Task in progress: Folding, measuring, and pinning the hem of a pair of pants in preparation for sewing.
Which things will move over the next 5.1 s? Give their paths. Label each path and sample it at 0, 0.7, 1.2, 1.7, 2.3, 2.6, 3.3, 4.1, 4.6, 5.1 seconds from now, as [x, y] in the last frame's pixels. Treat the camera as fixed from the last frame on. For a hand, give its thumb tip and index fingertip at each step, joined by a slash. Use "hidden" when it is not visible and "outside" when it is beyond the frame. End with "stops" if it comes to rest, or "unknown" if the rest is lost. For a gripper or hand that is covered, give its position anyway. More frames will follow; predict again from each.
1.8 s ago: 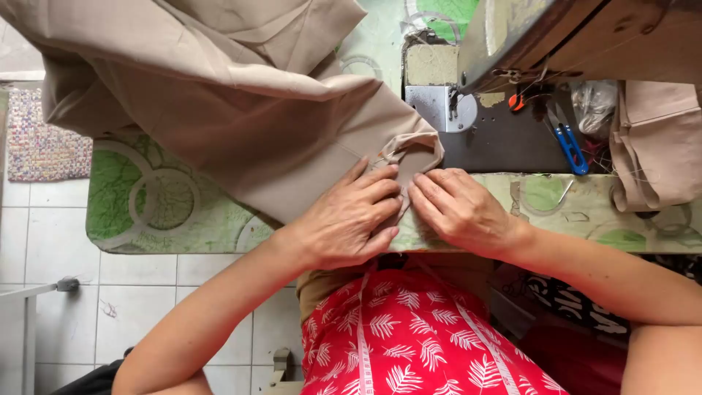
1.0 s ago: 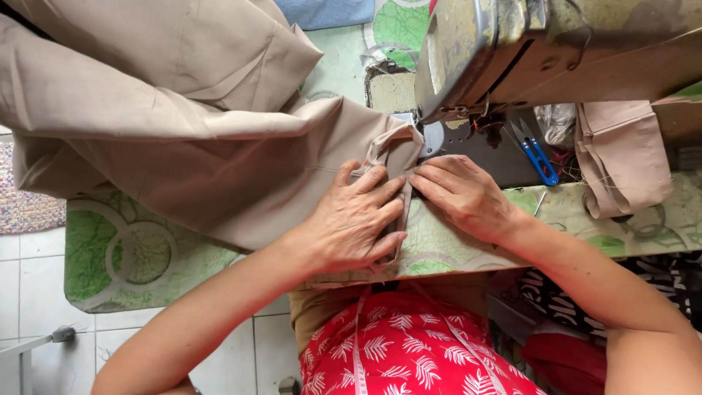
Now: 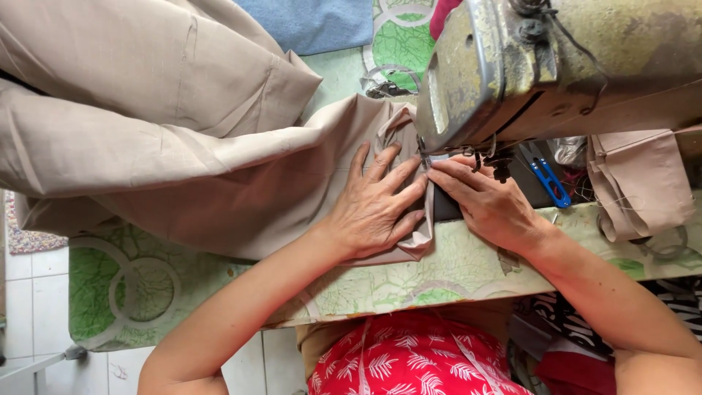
beige pants: [203, 148] [220, 134] [224, 140] [222, 139] [218, 139] [217, 138] [214, 132] [198, 137] [195, 147] [188, 159]
left hand: [422, 211]/[428, 179] [425, 195]/[431, 164] [423, 196]/[428, 166] [426, 199]/[429, 176] [427, 198]/[429, 174] [427, 199]/[429, 175] [429, 196]/[429, 173] [389, 167]/[396, 162] [400, 261]/[370, 244] [393, 261]/[392, 264]
right hand: [460, 187]/[433, 175] [449, 170]/[435, 156] [456, 185]/[435, 172] [459, 184]/[430, 168] [461, 179]/[433, 166] [460, 179]/[433, 165] [463, 178]/[436, 163] [468, 177]/[441, 158] [474, 251]/[444, 239] [409, 301]/[406, 300]

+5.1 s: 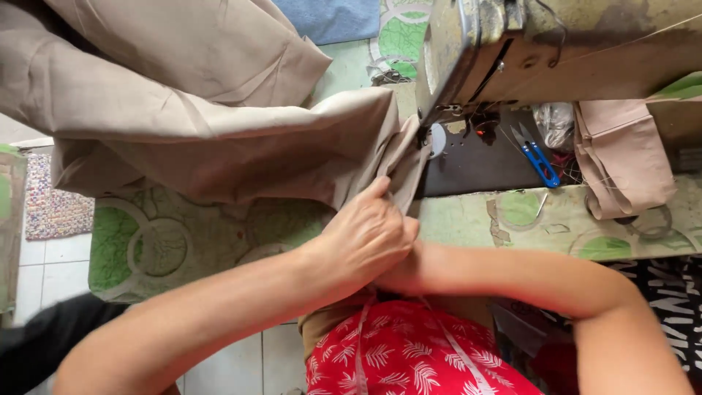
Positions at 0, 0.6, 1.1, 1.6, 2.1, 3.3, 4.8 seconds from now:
beige pants: [214, 118] [223, 122] [220, 126] [224, 128] [226, 127] [232, 128] [222, 118]
left hand: [393, 227]/[393, 231] [368, 217]/[369, 206] [373, 218]/[374, 217] [372, 223]/[373, 222] [373, 212]/[374, 210] [432, 242]/[429, 239] [411, 186]/[394, 172]
right hand: [407, 260]/[405, 262] [424, 175]/[413, 183] [418, 176]/[412, 185] [412, 179]/[413, 187] [412, 178]/[411, 178] [429, 215]/[419, 205] [428, 226]/[430, 225]

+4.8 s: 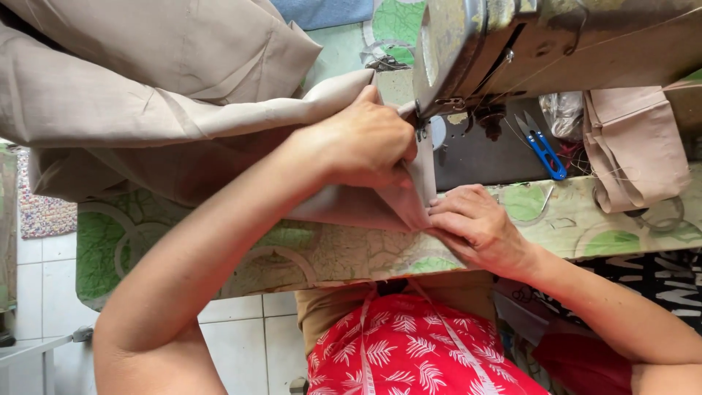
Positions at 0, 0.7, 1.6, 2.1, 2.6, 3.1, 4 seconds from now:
beige pants: [203, 121] [211, 121] [219, 116] [220, 113] [221, 105] [221, 101] [195, 115]
left hand: [408, 187]/[390, 172] [418, 202]/[420, 180] [424, 202]/[425, 173] [423, 196]/[424, 170] [422, 179]/[425, 158] [421, 162]/[425, 140] [402, 144]/[387, 161]
right hand: [426, 228]/[429, 226] [430, 224]/[419, 220] [429, 227]/[425, 214] [429, 224]/[424, 211] [436, 204]/[425, 198] [431, 184]/[424, 178] [430, 176]/[420, 171]

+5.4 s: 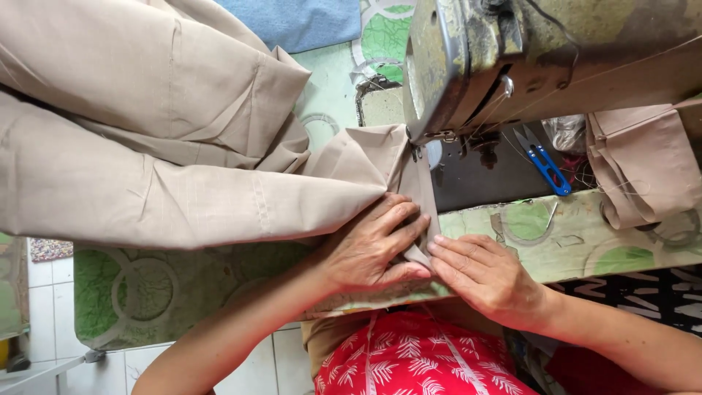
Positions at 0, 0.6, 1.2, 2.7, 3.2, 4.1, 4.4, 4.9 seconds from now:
beige pants: [197, 170] [208, 167] [208, 149] [185, 176] [195, 184] [205, 173] stops
left hand: [428, 274]/[428, 219] [428, 258]/[430, 207] [424, 224]/[425, 176] [427, 235]/[417, 248] [431, 275]/[418, 270] [427, 277]/[425, 206] [428, 274]/[426, 206] [430, 256]/[427, 190]
right hand: [441, 273]/[433, 261] [441, 256]/[427, 247] [432, 226]/[428, 219] [428, 216]/[425, 206] [429, 252]/[427, 238] [433, 248]/[423, 236] [433, 246]/[423, 234] [435, 228]/[426, 217]

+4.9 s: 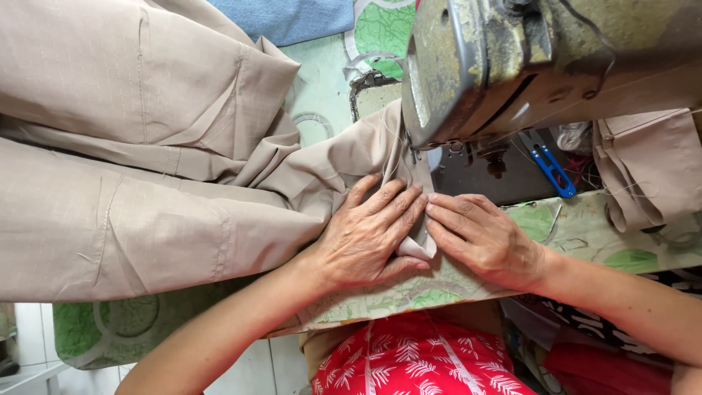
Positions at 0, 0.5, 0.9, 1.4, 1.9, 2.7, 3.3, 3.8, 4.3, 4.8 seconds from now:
beige pants: [192, 184] [192, 177] [188, 175] [152, 188] [148, 197] [163, 192] [167, 194] [154, 203] [160, 203] [163, 211]
left hand: [431, 267]/[428, 197] [428, 242]/[422, 175] [423, 233]/[420, 166] [336, 190]/[325, 202] [261, 231]/[261, 226] [455, 328]/[424, 287] [424, 280]/[428, 271] [367, 280]/[363, 278] [383, 282]/[379, 264] [374, 277]/[376, 276]
right hand: [437, 238]/[427, 226] [434, 214]/[425, 204] [432, 200]/[420, 194] [412, 205]/[408, 178] [430, 287]/[418, 278] [425, 307]/[427, 291] [427, 214]/[412, 220] [397, 227]/[400, 228] [408, 245]/[403, 241] [411, 242]/[406, 238]

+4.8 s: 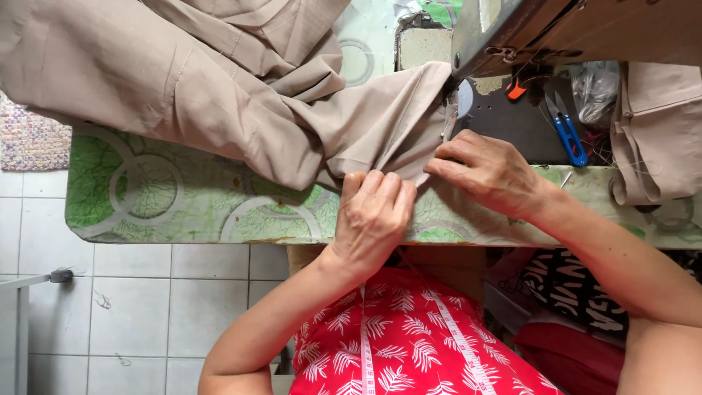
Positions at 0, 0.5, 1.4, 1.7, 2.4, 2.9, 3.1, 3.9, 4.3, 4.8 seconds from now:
beige pants: [219, 79] [224, 82] [223, 77] [222, 75] [232, 73] [227, 76] [224, 70] [230, 70] stops
left hand: [404, 186]/[403, 190] [417, 221]/[419, 207] [397, 191]/[404, 188] [399, 194]/[403, 190] [443, 220]/[443, 214] [413, 173]/[398, 161] [420, 159]/[409, 154] [444, 179]/[447, 149] [446, 192]/[448, 159] [447, 190]/[440, 168]
right hand: [442, 163]/[434, 165] [445, 175]/[439, 173] [426, 160]/[431, 159] [422, 166]/[431, 159] [450, 210]/[439, 197] [438, 202]/[435, 196] [438, 201]/[441, 194] [440, 218]/[433, 213] [461, 205]/[454, 193] [451, 143]/[451, 142]

